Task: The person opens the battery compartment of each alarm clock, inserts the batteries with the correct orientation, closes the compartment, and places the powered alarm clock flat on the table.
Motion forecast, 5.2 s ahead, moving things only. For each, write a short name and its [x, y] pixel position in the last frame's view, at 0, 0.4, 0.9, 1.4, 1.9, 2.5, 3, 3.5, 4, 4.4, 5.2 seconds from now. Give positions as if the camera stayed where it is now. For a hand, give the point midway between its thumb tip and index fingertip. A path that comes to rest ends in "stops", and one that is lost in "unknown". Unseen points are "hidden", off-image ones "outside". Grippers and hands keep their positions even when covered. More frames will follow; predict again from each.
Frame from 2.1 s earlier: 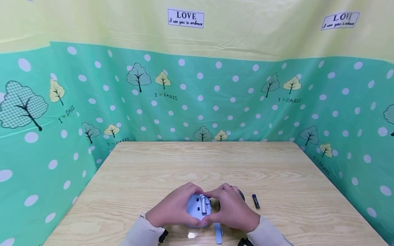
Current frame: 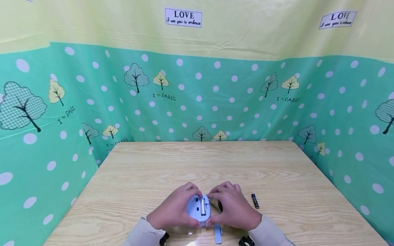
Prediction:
left hand: [200, 214] [200, 214] [200, 215] [200, 215] [199, 216] [199, 216] [199, 216] [199, 217] [199, 216] [199, 220] [199, 223]

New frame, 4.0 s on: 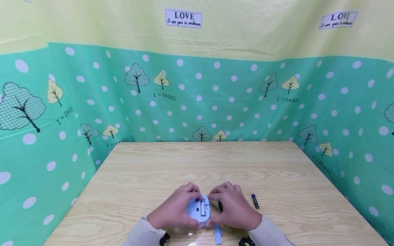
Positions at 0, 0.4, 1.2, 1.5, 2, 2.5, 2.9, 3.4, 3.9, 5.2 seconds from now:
light blue battery cover: [218, 234] [218, 234] [218, 234] [218, 234] [218, 234] [217, 231] [217, 231] [216, 228] [214, 223] [208, 210]
right hand: [203, 212] [204, 212] [203, 212] [203, 212] [208, 216] [213, 236] [215, 237] [214, 233] [211, 228] [205, 216]

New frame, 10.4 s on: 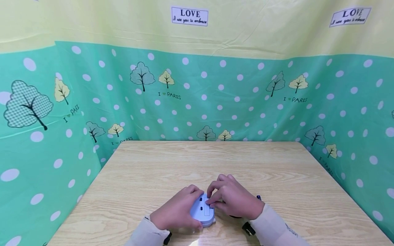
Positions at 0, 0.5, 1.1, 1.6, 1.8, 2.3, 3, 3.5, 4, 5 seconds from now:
light blue square alarm clock: [203, 210] [202, 210] [202, 210] [200, 209] [199, 207] [195, 199] [193, 187] [191, 184] stops
light blue battery cover: [207, 208] [207, 208] [207, 206] [207, 206] [206, 203] [202, 194] hidden hidden hidden hidden
left hand: [202, 211] [202, 211] [199, 211] [195, 210] [194, 210] [190, 200] [188, 190] [189, 185] [189, 183] [190, 181]
right hand: [207, 208] [207, 208] [208, 200] [220, 190] [226, 188] [231, 187] [233, 189] stops

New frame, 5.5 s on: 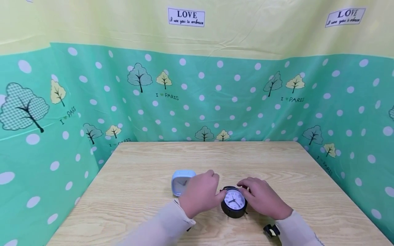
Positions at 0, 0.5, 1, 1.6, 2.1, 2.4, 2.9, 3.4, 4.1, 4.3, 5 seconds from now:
black twin-bell alarm clock: [234, 202] [235, 202] [234, 202] [232, 196] [235, 194] [233, 197] [232, 202] [230, 204] stops
left hand: [218, 190] [225, 194] [223, 194] [222, 182] [225, 185] [223, 193] [220, 203] [218, 210] [217, 217] [217, 218] [220, 209]
right hand: [236, 188] [239, 192] [238, 194] [236, 187] [230, 197] [229, 200] [237, 189] [239, 189] [237, 198] [236, 200] [235, 205]

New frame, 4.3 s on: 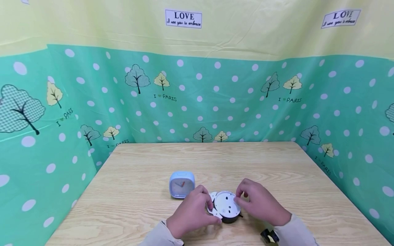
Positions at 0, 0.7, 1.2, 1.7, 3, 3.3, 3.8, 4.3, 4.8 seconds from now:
left hand: [214, 219] [218, 210] stops

